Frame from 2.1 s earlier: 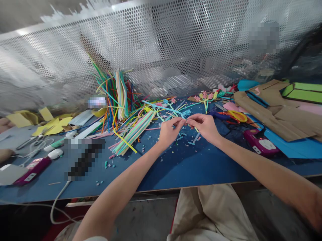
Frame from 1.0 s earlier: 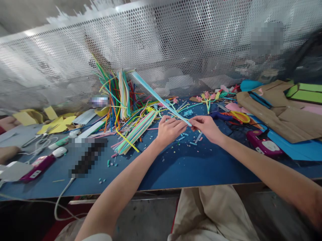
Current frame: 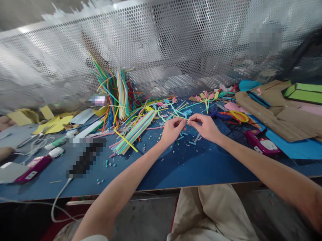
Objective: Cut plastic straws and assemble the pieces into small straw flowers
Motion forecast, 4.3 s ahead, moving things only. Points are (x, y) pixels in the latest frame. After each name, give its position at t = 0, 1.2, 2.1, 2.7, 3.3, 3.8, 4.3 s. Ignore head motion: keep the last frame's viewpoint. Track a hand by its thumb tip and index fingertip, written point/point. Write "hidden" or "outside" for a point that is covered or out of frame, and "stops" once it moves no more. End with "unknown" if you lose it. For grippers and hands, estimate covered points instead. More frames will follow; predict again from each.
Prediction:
long light blue straw: (174, 110) (165, 107) (176, 112) (162, 100) (154, 117) (160, 132) (158, 153)
left hand: (187, 120)/(187, 126) (186, 124)/(185, 123) (188, 122)/(187, 129) (185, 126)/(184, 125) stops

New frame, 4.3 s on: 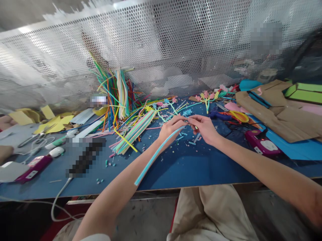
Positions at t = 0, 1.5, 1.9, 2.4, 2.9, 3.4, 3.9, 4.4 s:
long light blue straw: (157, 153) (148, 109) (191, 160) (155, 140) (160, 130) (171, 158) (165, 126) (175, 162)
right hand: (189, 119)/(188, 120) (189, 120)/(189, 124) (187, 122)/(188, 124) (189, 123)/(189, 125) (190, 124)/(189, 122) (188, 122)/(188, 125) (191, 126)/(191, 126) (188, 122)/(188, 126)

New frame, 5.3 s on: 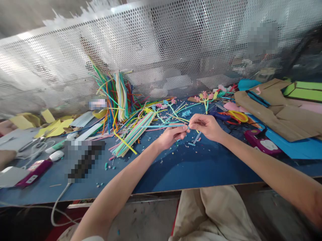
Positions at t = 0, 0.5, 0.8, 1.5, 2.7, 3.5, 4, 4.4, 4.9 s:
long light blue straw: (161, 127) (170, 164) (158, 156) (183, 174) (154, 139) (165, 110) (155, 128) (151, 125) (153, 122)
left hand: (188, 127)/(189, 133) (184, 129)/(183, 132) (184, 128)/(183, 129) (182, 128)/(180, 131) (183, 127)/(183, 127) (184, 123)/(183, 132) (184, 123)/(184, 123) (181, 122)/(182, 124) (182, 119)/(183, 120)
right hand: (190, 127)/(191, 127) (185, 125)/(186, 127) (186, 126)/(186, 126) (185, 125)/(186, 128) (187, 123)/(187, 125) (187, 124)/(186, 126) (190, 121)/(189, 124) stops

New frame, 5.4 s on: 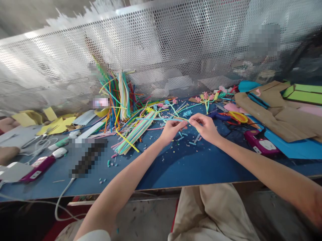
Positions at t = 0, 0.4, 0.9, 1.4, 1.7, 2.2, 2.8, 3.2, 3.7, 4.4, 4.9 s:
long light blue straw: (164, 119) (161, 122) (161, 124) (157, 115) (159, 152) (165, 152) (162, 125) (156, 114) (159, 151) (159, 138) (180, 156)
left hand: (188, 122)/(188, 126) (187, 123)/(188, 124) (188, 123)/(189, 125) (189, 124)/(189, 129) (186, 128)/(185, 127) (186, 130)/(188, 127) (188, 131)/(188, 133) (189, 130)/(186, 132) (182, 126)/(183, 124) (185, 119)/(187, 116) (185, 121)/(187, 121)
right hand: (190, 121)/(190, 123) (191, 120)/(191, 121) (191, 121)/(190, 122) (192, 122)/(191, 125) (188, 123)/(188, 125) (189, 123)/(189, 125) (191, 130)/(191, 132) (189, 129)/(189, 130) (189, 121)/(188, 127) (195, 120)/(191, 119) (194, 121)/(190, 118)

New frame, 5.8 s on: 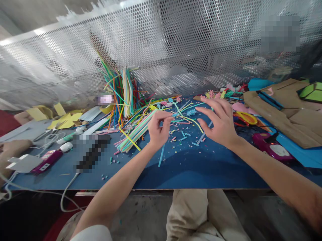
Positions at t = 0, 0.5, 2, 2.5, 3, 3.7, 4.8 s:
long light blue straw: (163, 147) (171, 134) (159, 140) (158, 134) (159, 133) (161, 121) (158, 126)
left hand: (169, 118)/(170, 117) (187, 135)/(192, 134) (187, 130)/(186, 130) (184, 132)/(189, 131) (185, 131)/(189, 128) (185, 131)/(187, 128) (187, 128)/(188, 125)
right hand: (200, 121)/(197, 111) (196, 132)/(187, 129) (195, 128)/(191, 126) (192, 131)/(188, 128) (193, 130)/(188, 128) (193, 129)/(187, 126) (193, 126)/(194, 127)

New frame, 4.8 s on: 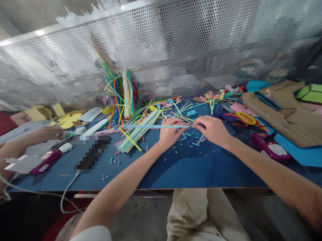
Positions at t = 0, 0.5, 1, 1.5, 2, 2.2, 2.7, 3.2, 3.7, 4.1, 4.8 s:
long light blue straw: (158, 127) (179, 111) (155, 111) (152, 124) (153, 113) (149, 114) (149, 112) (146, 113) (149, 120) (150, 121) (164, 116)
left hand: (187, 128)/(188, 125) (190, 127)/(189, 132) (184, 124)/(185, 123) (186, 126)/(186, 126) (186, 126)/(186, 127) (183, 123)/(184, 124) (181, 121)/(181, 123) (179, 119)/(178, 122) (183, 123)/(184, 124) (187, 126)/(187, 126) (189, 129)/(188, 129)
right hand: (194, 126)/(195, 127) (196, 127)/(193, 127) (197, 129)/(187, 127) (193, 126)/(190, 117) (198, 118)/(196, 119) (211, 106)/(211, 107) (250, 86)/(249, 93) (218, 102)/(219, 106) (195, 120)/(193, 121) (192, 125)/(192, 122) (192, 127)/(192, 125)

